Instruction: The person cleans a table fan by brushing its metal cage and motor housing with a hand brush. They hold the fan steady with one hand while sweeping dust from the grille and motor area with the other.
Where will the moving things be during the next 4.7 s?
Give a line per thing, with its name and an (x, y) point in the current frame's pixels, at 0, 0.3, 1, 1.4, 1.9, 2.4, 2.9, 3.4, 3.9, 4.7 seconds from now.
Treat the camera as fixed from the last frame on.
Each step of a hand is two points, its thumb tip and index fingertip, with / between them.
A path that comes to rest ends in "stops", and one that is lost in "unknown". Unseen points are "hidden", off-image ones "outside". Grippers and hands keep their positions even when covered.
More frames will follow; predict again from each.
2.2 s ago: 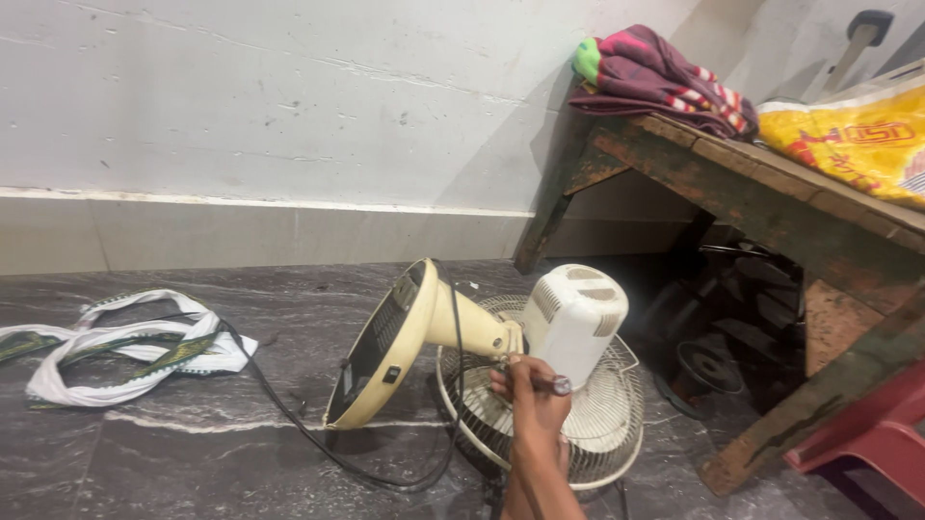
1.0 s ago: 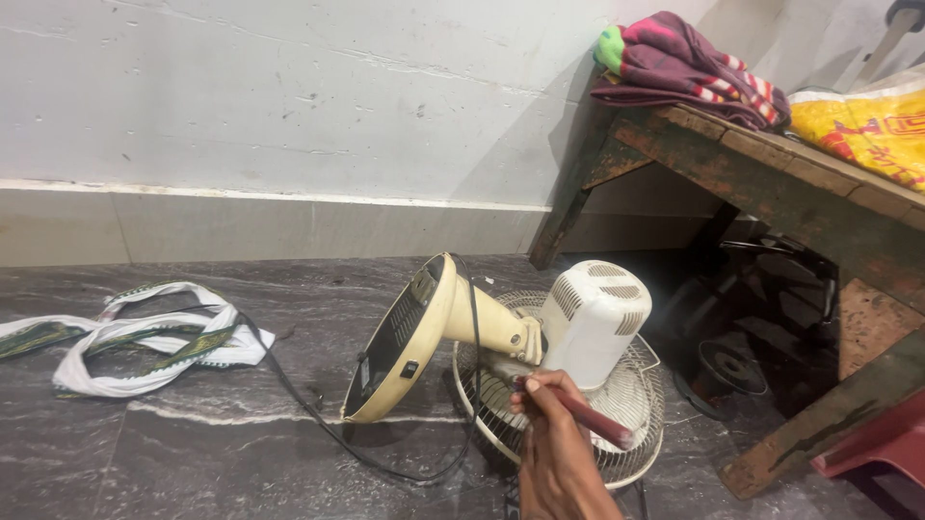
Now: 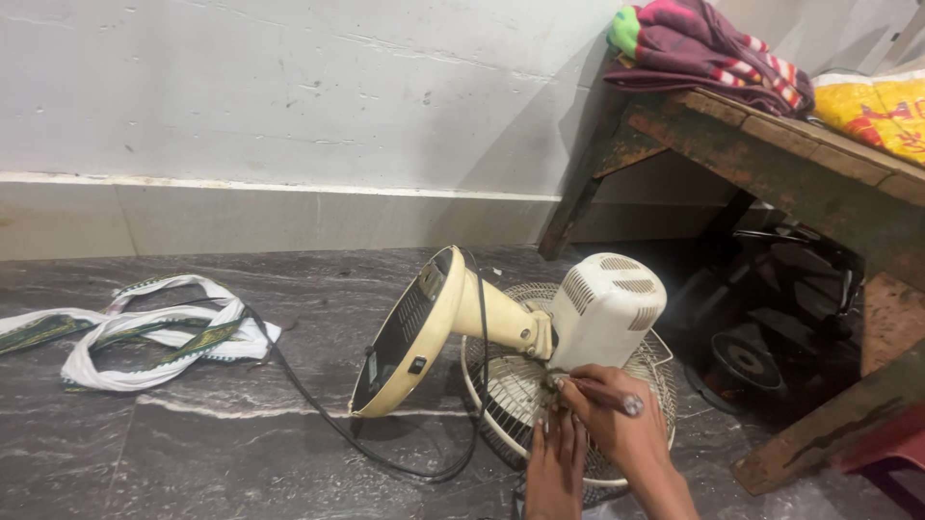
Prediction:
red-handled paintbrush: (587, 389) (575, 364) (589, 363) (587, 354) (586, 343) (592, 380) (575, 353) (563, 346) (569, 371) (540, 391)
cream and white table fan: (530, 338) (523, 334) (520, 331) stops
left hand: (588, 459)/(578, 401) (570, 473)/(572, 412) (537, 473)/(556, 423) (543, 464)/(545, 402) (528, 452)/(539, 381) (528, 462)/(535, 374) (538, 461)/(540, 371) (548, 461)/(544, 370) (544, 465)/(539, 368) (542, 408)/(539, 327)
right hand: (570, 388)/(577, 376) (552, 356)/(556, 356) (561, 354)/(573, 366) (566, 338)/(575, 344) (569, 338)/(577, 341) (571, 369)/(576, 380) (554, 343)/(556, 345) (546, 344)/(558, 341) (555, 363)/(568, 373) (557, 414)/(569, 346)

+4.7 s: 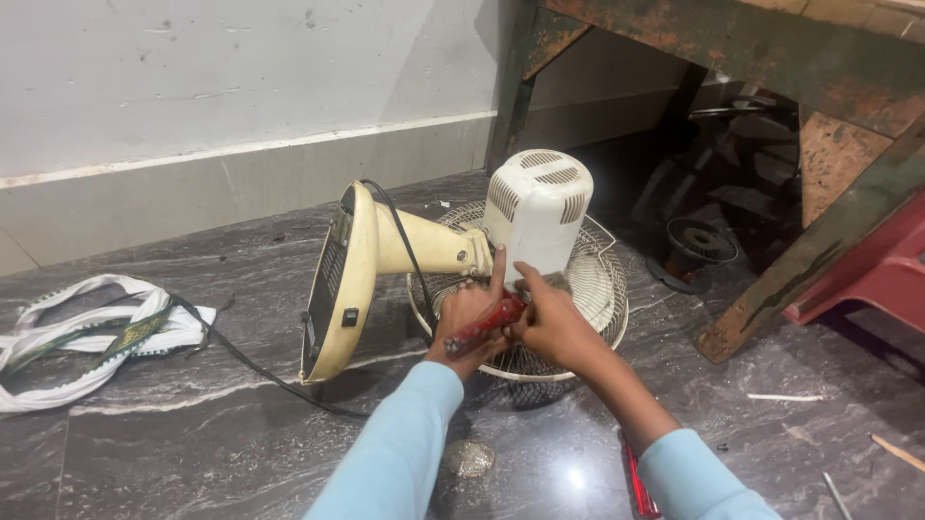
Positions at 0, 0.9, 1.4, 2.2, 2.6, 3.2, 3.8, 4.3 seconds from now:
red-handled paintbrush: (502, 313) (515, 317) (513, 317) (514, 322) (521, 316) (561, 257) (575, 262) (565, 269)
left hand: (507, 329)/(490, 251) (505, 315)/(497, 298) (499, 310)/(493, 297) (509, 309)/(496, 297) (514, 322)/(513, 293) (528, 373)/(495, 293) (517, 376)/(484, 294) (518, 374)/(483, 296)
right hand: (519, 332)/(522, 262) (796, 292)/(849, 210) unknown

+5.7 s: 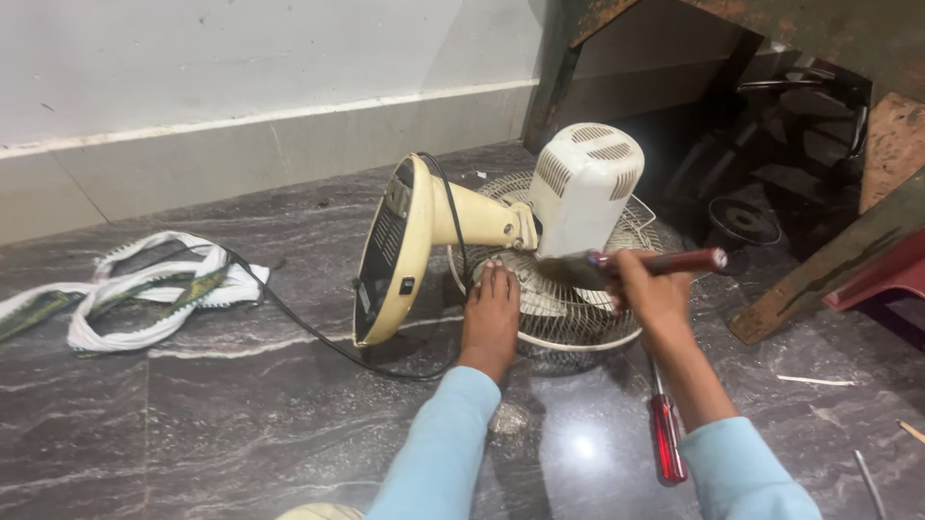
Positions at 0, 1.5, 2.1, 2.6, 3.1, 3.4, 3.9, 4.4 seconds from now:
red-handled paintbrush: (627, 264) (657, 278) (599, 308) (607, 318) (573, 281) (591, 247) (584, 304) (605, 251)
left hand: (505, 302)/(506, 265) (501, 316)/(504, 264) (503, 312)/(503, 264) (492, 322)/(504, 267) (485, 314)/(504, 267) (485, 315)/(504, 269) (490, 310)/(507, 271) (492, 324)/(508, 274)
right hand: (618, 253)/(609, 262) (641, 266)/(632, 264) (584, 306)/(575, 300) (581, 321)/(570, 327) (556, 272)/(550, 282) (579, 240)/(577, 239) (559, 301)/(553, 316) (575, 254)/(563, 263)

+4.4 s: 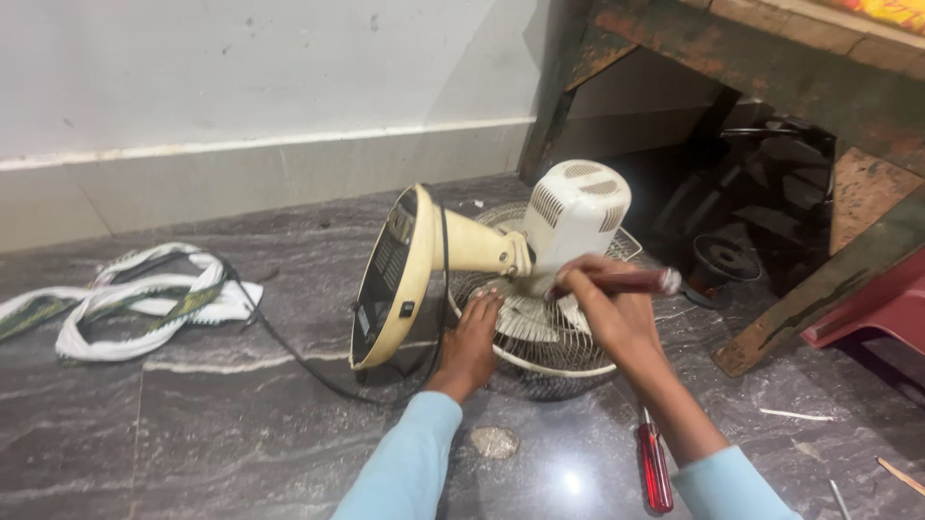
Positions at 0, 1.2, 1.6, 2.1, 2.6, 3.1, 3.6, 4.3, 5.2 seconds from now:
red-handled paintbrush: (596, 282) (537, 354) (584, 329) (570, 332) (538, 332) (543, 340) (529, 340) (609, 339) (558, 326)
left hand: (485, 349)/(501, 300) (469, 278)/(461, 257) (487, 242)/(504, 201) (488, 262)/(495, 232) (480, 281)/(493, 236) (494, 269)/(506, 236) (501, 280)/(507, 239) (497, 268)/(507, 236) (491, 277)/(503, 240)
right hand: (566, 283)/(555, 291) (512, 354)/(508, 360) (563, 314)/(555, 310) (550, 316)/(543, 312) (515, 313)/(512, 316) (526, 328)/(530, 325) (506, 323)/(500, 325) (588, 317)/(590, 319) (544, 316)/(553, 314)

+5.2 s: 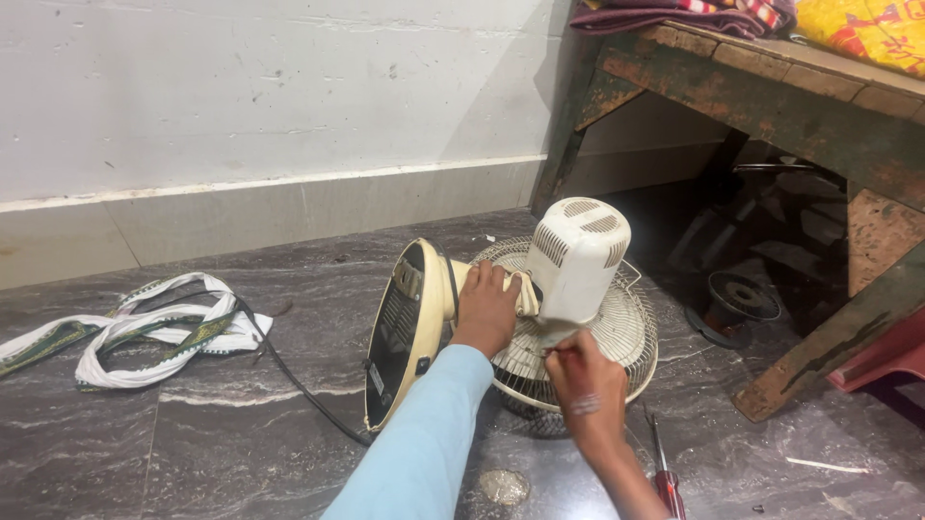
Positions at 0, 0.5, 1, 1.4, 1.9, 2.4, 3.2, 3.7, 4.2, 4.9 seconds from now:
red-handled paintbrush: (569, 364) (551, 359) (561, 368) (548, 367) (655, 345) (557, 385) (646, 404) (647, 383) (623, 362) (617, 360)
left hand: (503, 312)/(514, 275) (508, 312)/(515, 275) (511, 305)/(517, 274) (511, 312)/(516, 274) (507, 305)/(516, 274) (499, 309)/(510, 275) (515, 360)/(530, 318) (511, 375)/(527, 326) (517, 394)/(529, 329) (514, 376)/(522, 308)
right hand: (555, 353)/(565, 351) (523, 349)/(533, 350) (542, 362)/(560, 359) (525, 354)/(540, 353) (633, 330)/(642, 329) (523, 375)/(521, 384) (630, 389)/(623, 404) (631, 372)/(627, 392) (593, 360)/(588, 367) (587, 348)/(579, 362)

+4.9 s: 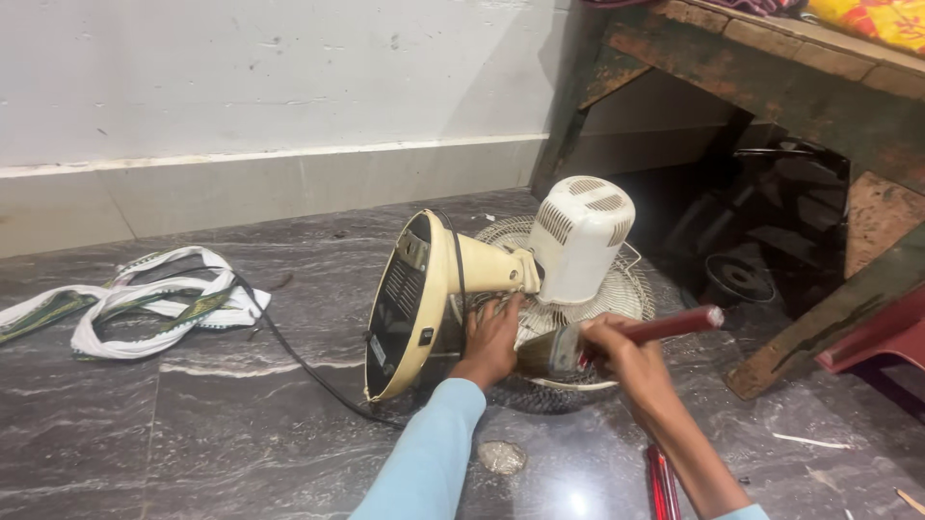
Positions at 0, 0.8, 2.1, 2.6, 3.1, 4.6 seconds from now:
red-handled paintbrush: (614, 338) (608, 290) (609, 325) (620, 340) (639, 309) (600, 278)
left hand: (511, 354)/(521, 287) (520, 378)/(517, 296) stops
right hand: (585, 326)/(578, 340) (589, 278)/(585, 288) (586, 314)/(584, 322) (605, 337)/(596, 334) (613, 292)/(608, 298) (577, 274)/(581, 277)

